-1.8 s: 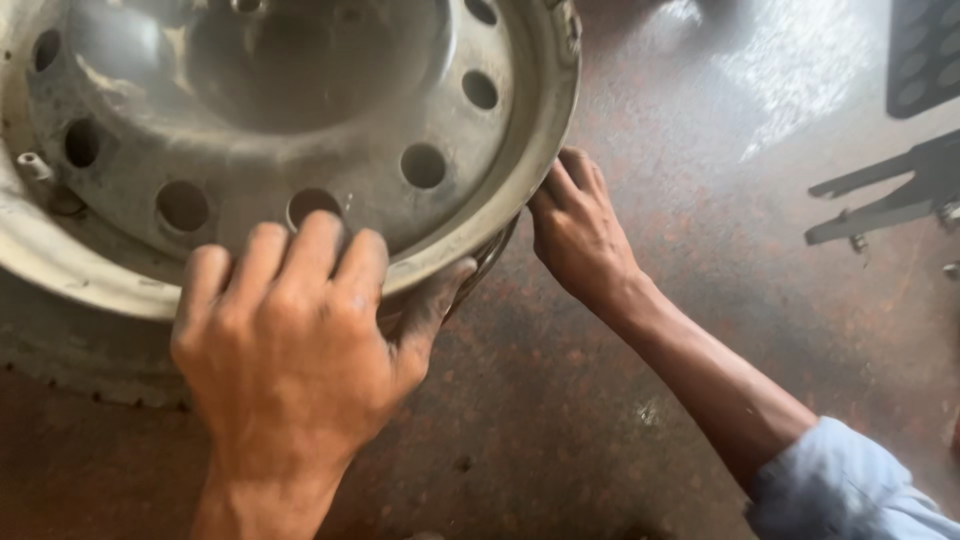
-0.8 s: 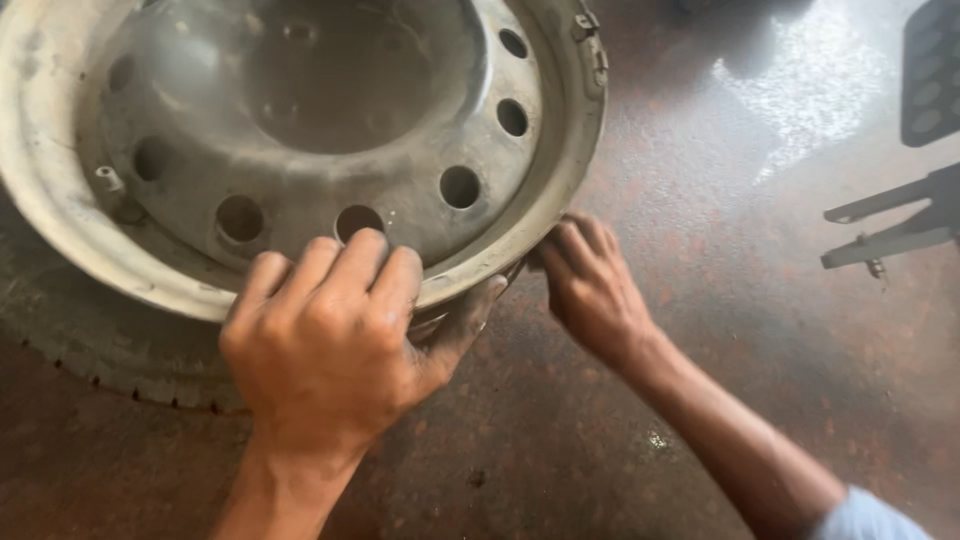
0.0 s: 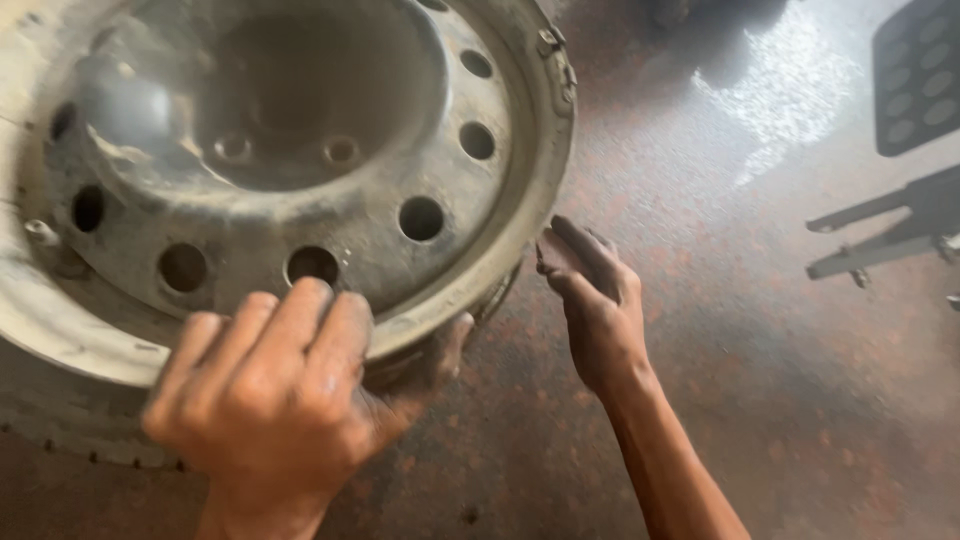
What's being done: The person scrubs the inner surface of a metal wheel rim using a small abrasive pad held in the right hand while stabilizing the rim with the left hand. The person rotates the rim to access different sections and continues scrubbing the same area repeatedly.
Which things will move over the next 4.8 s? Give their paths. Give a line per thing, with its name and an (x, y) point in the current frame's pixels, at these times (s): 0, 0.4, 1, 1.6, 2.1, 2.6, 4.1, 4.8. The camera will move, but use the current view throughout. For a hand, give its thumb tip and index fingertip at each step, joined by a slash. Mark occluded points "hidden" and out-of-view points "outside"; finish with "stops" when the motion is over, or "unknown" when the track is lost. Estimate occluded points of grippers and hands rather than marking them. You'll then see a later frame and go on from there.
steel wheel rim: (270, 98) (278, 104) (291, 106) (275, 93) (286, 87) (288, 95) (271, 69) (289, 113)
small brown abrasive pad: (558, 249) (545, 246) (583, 192) (583, 187) (559, 236) (575, 165) (533, 290) (532, 296)
left hand: (462, 331)/(331, 342) (468, 305)/(338, 318) (453, 320)/(332, 322) (454, 335)/(333, 311) (459, 316)/(332, 299) (449, 340)/(322, 335) (454, 323)/(324, 309) (436, 324)/(323, 344)
right hand: (547, 263)/(553, 209) (526, 229)/(534, 225) (529, 174)/(533, 172) (525, 179)/(531, 171) (517, 217)/(535, 214) (522, 159)/(522, 161) (510, 239)/(509, 235) (496, 269)/(502, 267)

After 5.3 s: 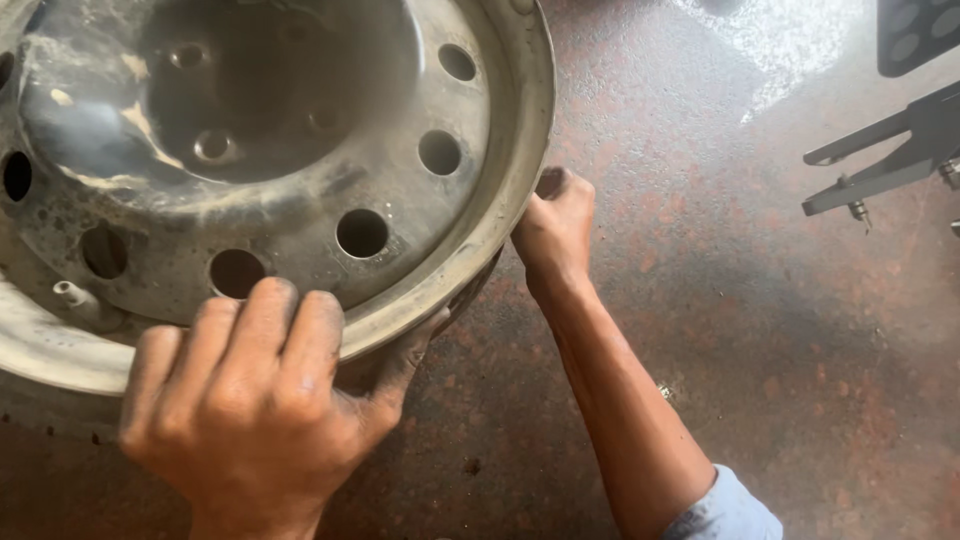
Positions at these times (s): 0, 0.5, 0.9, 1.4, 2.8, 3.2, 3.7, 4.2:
steel wheel rim: (240, 105) (235, 103) (241, 92) (228, 92) (261, 111) (258, 108) (244, 108) (250, 107)
small brown abrasive pad: (549, 183) (522, 269) (509, 274) (514, 267) (542, 186) (534, 214) (541, 151) (540, 201)
left hand: (430, 352)/(301, 339) (416, 333)/(290, 348) (426, 319)/(304, 315) (416, 342)/(291, 336) (421, 332)/(302, 327) (440, 328)/(307, 339) (423, 324)/(307, 341) (416, 344)/(313, 315)
right hand: (502, 177)/(506, 192) (489, 248)/(491, 258) (485, 256)/(483, 265) (482, 245)/(498, 246) (505, 188)/(516, 203) (497, 215)/(502, 222) (485, 148)/(487, 143) (485, 187)/(493, 181)

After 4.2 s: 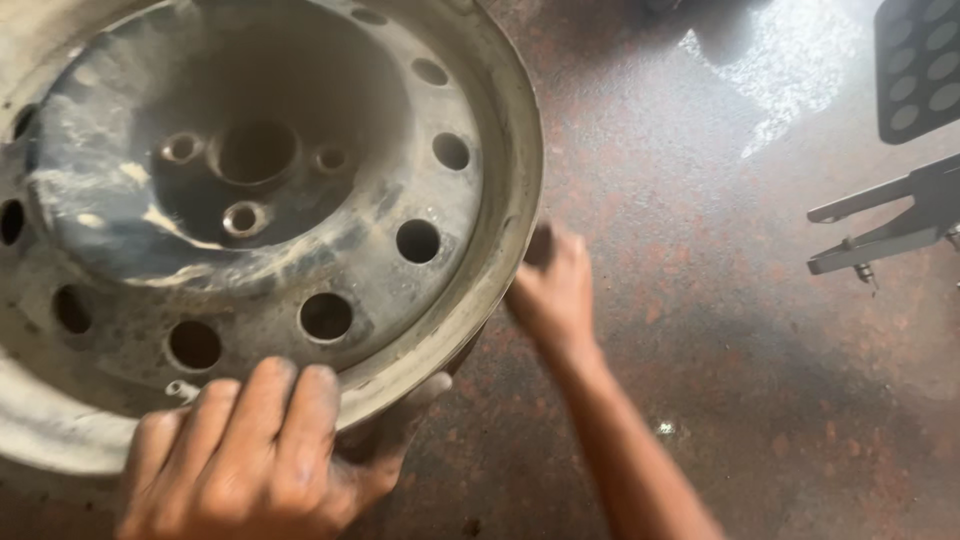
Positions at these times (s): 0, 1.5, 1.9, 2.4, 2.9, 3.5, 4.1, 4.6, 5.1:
steel wheel rim: (243, 165) (258, 168) (234, 153) (250, 171) (253, 162) (256, 174) (266, 158) (249, 165) (227, 163)
small brown abrasive pad: (538, 245) (547, 229) (542, 188) (541, 209) hidden hidden (533, 273) (548, 171) (500, 294)
left hand: (409, 404)/(303, 372) (376, 422)/(311, 371) (392, 394)/(288, 387) (404, 405)/(303, 364) (401, 403)/(307, 356) (391, 423)/(308, 377) (364, 430)/(263, 378) (368, 403)/(284, 378) (406, 361)/(308, 378)
right hand: (483, 231)/(491, 223) (494, 209)/(500, 222) (482, 199)/(487, 208) (483, 203)/(491, 195) (492, 240)/(506, 233) (490, 196)/(507, 159) (503, 255)/(515, 254) (490, 179)/(491, 165) (473, 283)/(489, 270)

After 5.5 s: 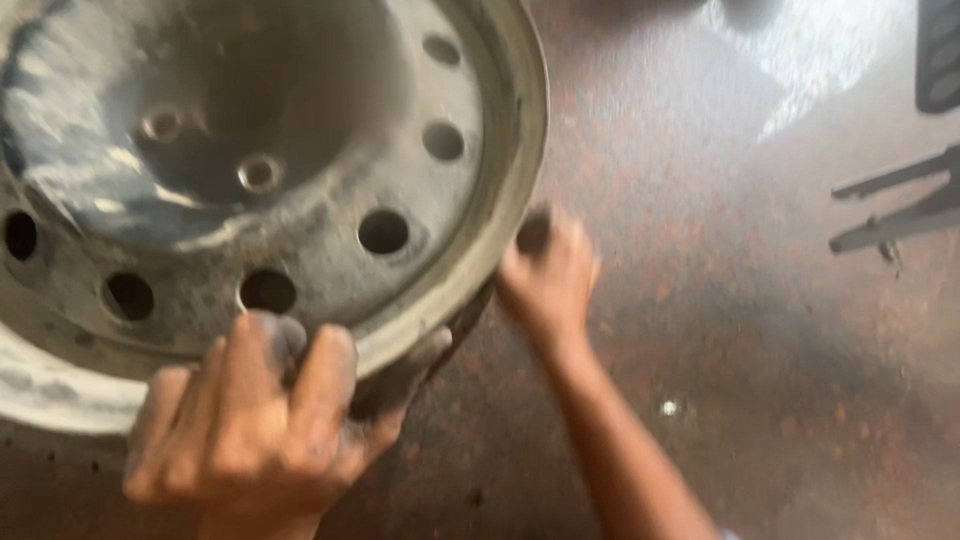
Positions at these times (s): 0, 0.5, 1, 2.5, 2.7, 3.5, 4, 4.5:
steel wheel rim: (233, 123) (233, 128) (233, 132) (230, 147) (225, 137) (211, 139) (213, 137) (218, 147)
small brown abrasive pad: (533, 234) (524, 274) (544, 191) hidden hidden hidden (547, 218) (537, 243)
left hand: (404, 357)/(311, 375) (422, 340)/(314, 359) (426, 351)/(313, 378) (427, 396)/(313, 348) (422, 393)/(302, 363) (423, 393)/(301, 361) (427, 390)/(296, 360) (421, 377)/(291, 364)
right hand: (492, 218)/(514, 226) (490, 255)/(510, 250) (499, 198)/(515, 195) (542, 234)/(518, 230) (555, 225)/(517, 232) (534, 234)/(516, 239) (530, 239)/(508, 258) (507, 273)/(485, 266)

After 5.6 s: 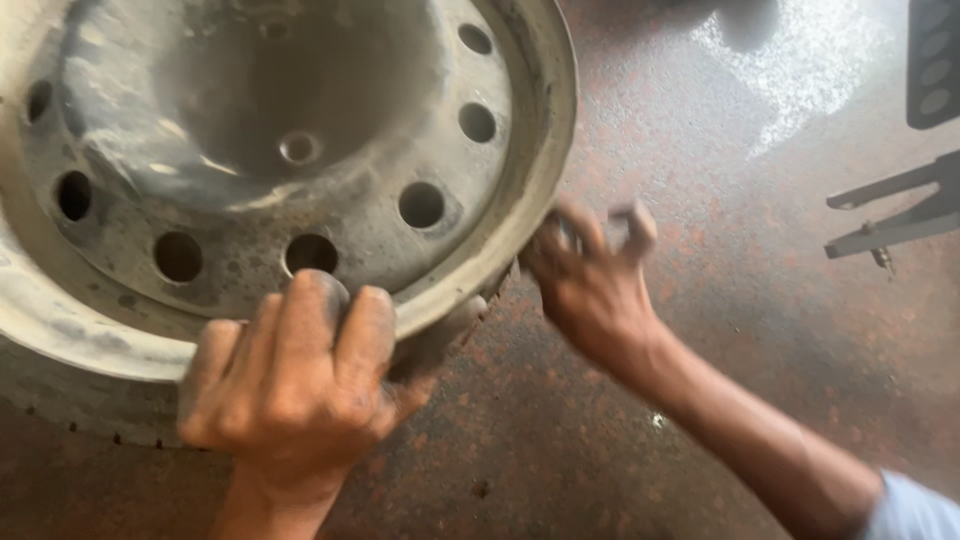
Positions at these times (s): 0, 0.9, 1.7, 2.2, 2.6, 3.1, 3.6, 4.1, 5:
steel wheel rim: (278, 99) (285, 117) (294, 91) (309, 107) (257, 81) (282, 104) (276, 89) (271, 75) (271, 78)
small brown abrasive pad: (561, 237) (547, 255) (563, 217) (574, 193) (538, 229) (562, 320) (563, 246) (578, 171) (574, 163)
left hand: (459, 342)/(344, 320) (474, 343)/(350, 321) (399, 335)/(265, 341) (454, 310)/(327, 339) (435, 338)/(309, 309) (373, 351)/(327, 312) unknown
right hand: (546, 243)/(511, 240) (525, 264)/(501, 251) (543, 255)/(510, 222) (550, 242)/(519, 208) (537, 263)/(531, 206) (566, 329)/(576, 296) (519, 226)/(529, 219) (524, 172)/(529, 168) (518, 161)/(526, 154)

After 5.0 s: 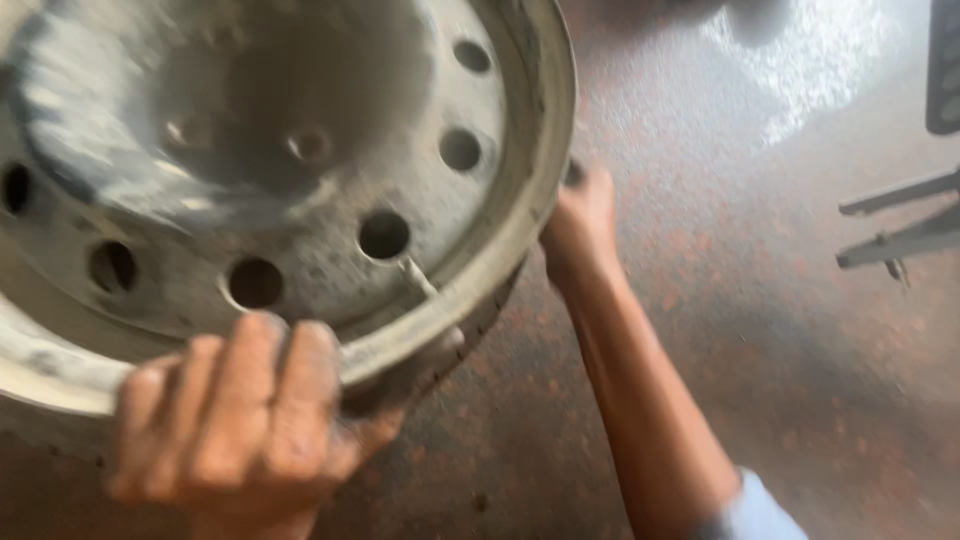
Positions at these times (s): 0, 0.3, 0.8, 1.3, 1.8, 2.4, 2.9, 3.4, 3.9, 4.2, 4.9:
steel wheel rim: (247, 108) (246, 104) (242, 112) (241, 117) (223, 104) (229, 119) (223, 150) (251, 134) (268, 161) (260, 154) (217, 115)
small brown abrasive pad: (573, 172) (568, 166) (517, 304) (556, 184) (530, 226) (511, 278) hidden hidden hidden hidden (581, 238)
left hand: (408, 376)/(295, 342) (407, 380)/(291, 339) (423, 382)/(291, 349) (424, 389)/(292, 370) (435, 378)/(297, 342) (429, 383)/(293, 353) (431, 385)/(308, 381) (332, 385)/(203, 361) (341, 394)/(212, 373) (340, 387)/(210, 364) (378, 361)/(253, 369)
right hand: (515, 173)/(524, 163) (514, 177)/(521, 165) (490, 261)/(497, 258) (508, 189)/(511, 190) (527, 227)/(508, 205) (524, 260)/(506, 240) (538, 234)/(514, 234) (508, 289)/(487, 291) (512, 269)/(493, 271) (506, 278)/(485, 290) (558, 241)/(554, 220)

